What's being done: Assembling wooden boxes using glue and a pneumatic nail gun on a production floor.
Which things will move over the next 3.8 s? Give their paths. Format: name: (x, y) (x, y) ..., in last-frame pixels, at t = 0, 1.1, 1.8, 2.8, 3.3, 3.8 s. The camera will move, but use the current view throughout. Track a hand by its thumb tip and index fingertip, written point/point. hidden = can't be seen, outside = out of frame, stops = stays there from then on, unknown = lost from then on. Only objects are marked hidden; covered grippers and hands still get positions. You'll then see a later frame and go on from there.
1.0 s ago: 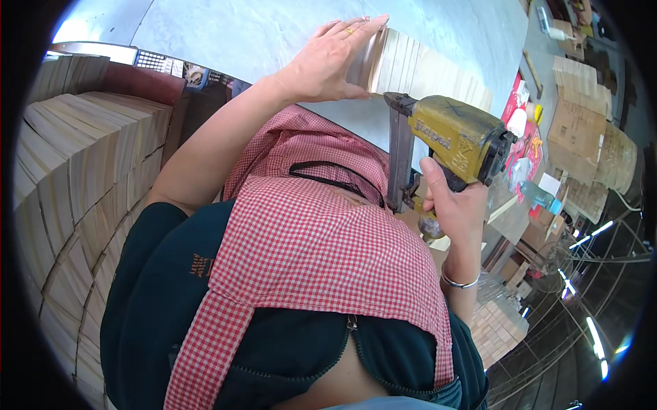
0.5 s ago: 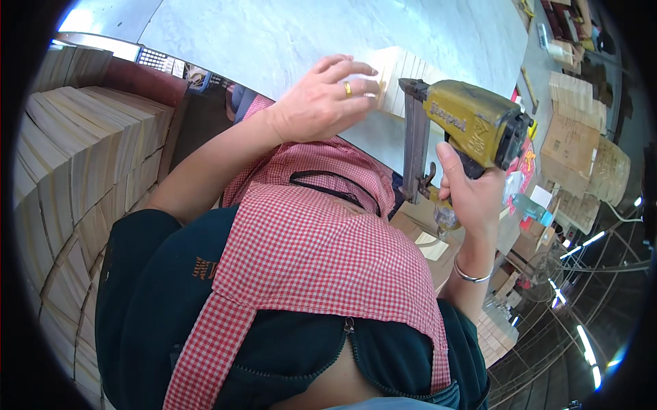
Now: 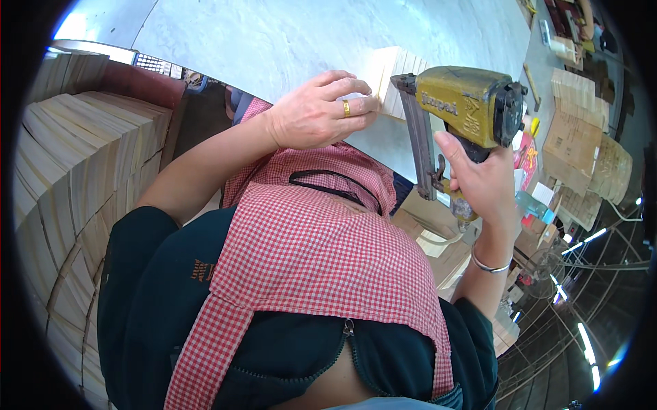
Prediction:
yellow pneumatic nail gun: (455, 118) (493, 197) (490, 201) stops
long pale wooden box: (398, 72) (402, 72) (411, 83) (422, 113) (424, 69) (384, 49)
left hand: (358, 119)/(374, 109) (301, 103)/(329, 88) (294, 99)/(323, 79) (347, 72)/(350, 61) (323, 19)/outside (348, 98)/(336, 76)
right hand: (441, 134)/(449, 125) (475, 193)/(482, 198) (461, 121)/(457, 117) (459, 153)/(455, 150) (448, 164)/(452, 150) (444, 93)/(447, 104)

